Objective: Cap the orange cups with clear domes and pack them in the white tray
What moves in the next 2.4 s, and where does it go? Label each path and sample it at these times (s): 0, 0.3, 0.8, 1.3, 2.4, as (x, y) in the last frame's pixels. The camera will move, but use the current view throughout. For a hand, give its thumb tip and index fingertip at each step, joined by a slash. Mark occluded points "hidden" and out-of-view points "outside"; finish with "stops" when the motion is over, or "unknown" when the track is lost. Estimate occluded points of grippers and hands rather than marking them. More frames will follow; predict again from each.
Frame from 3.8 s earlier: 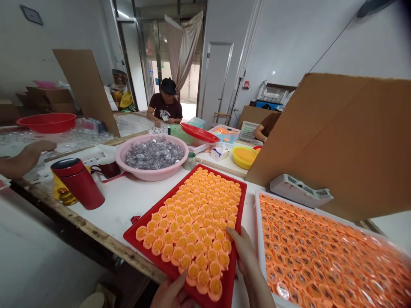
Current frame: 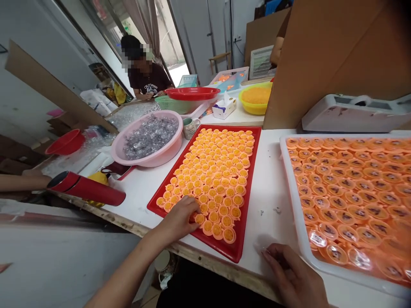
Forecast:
small orange cup: (199, 219) (199, 219) (199, 219) (197, 225) (238, 238)
clear plastic dome: (260, 249) (260, 249) (261, 249) (258, 252) (241, 236)
left hand: (196, 222)/(198, 218) (197, 223)/(201, 219) (195, 222)/(206, 220) (191, 225)/(201, 223) (237, 247)/(252, 231)
right hand: (266, 255)/(267, 255) (266, 254)/(266, 254) (267, 253)/(269, 254) (255, 253)/(258, 252) (242, 237)/(245, 236)

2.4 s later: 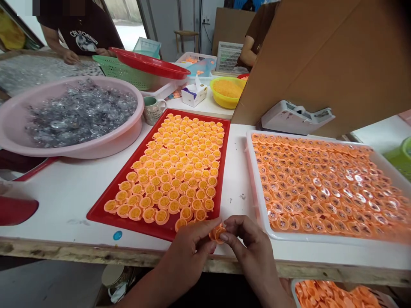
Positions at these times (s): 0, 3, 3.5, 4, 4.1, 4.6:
handful of clear domes: hidden hidden hidden (185, 175) (238, 210) (237, 208)
left hand: (218, 244)/(232, 224) (101, 126)/(95, 114) unknown

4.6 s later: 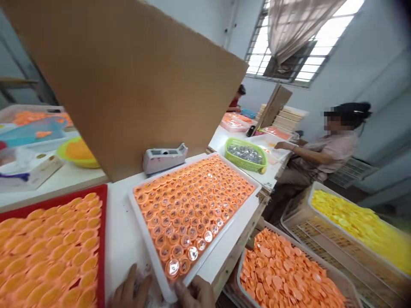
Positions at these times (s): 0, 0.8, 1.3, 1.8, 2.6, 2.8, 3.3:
handful of clear domes: outside (141, 302) stops

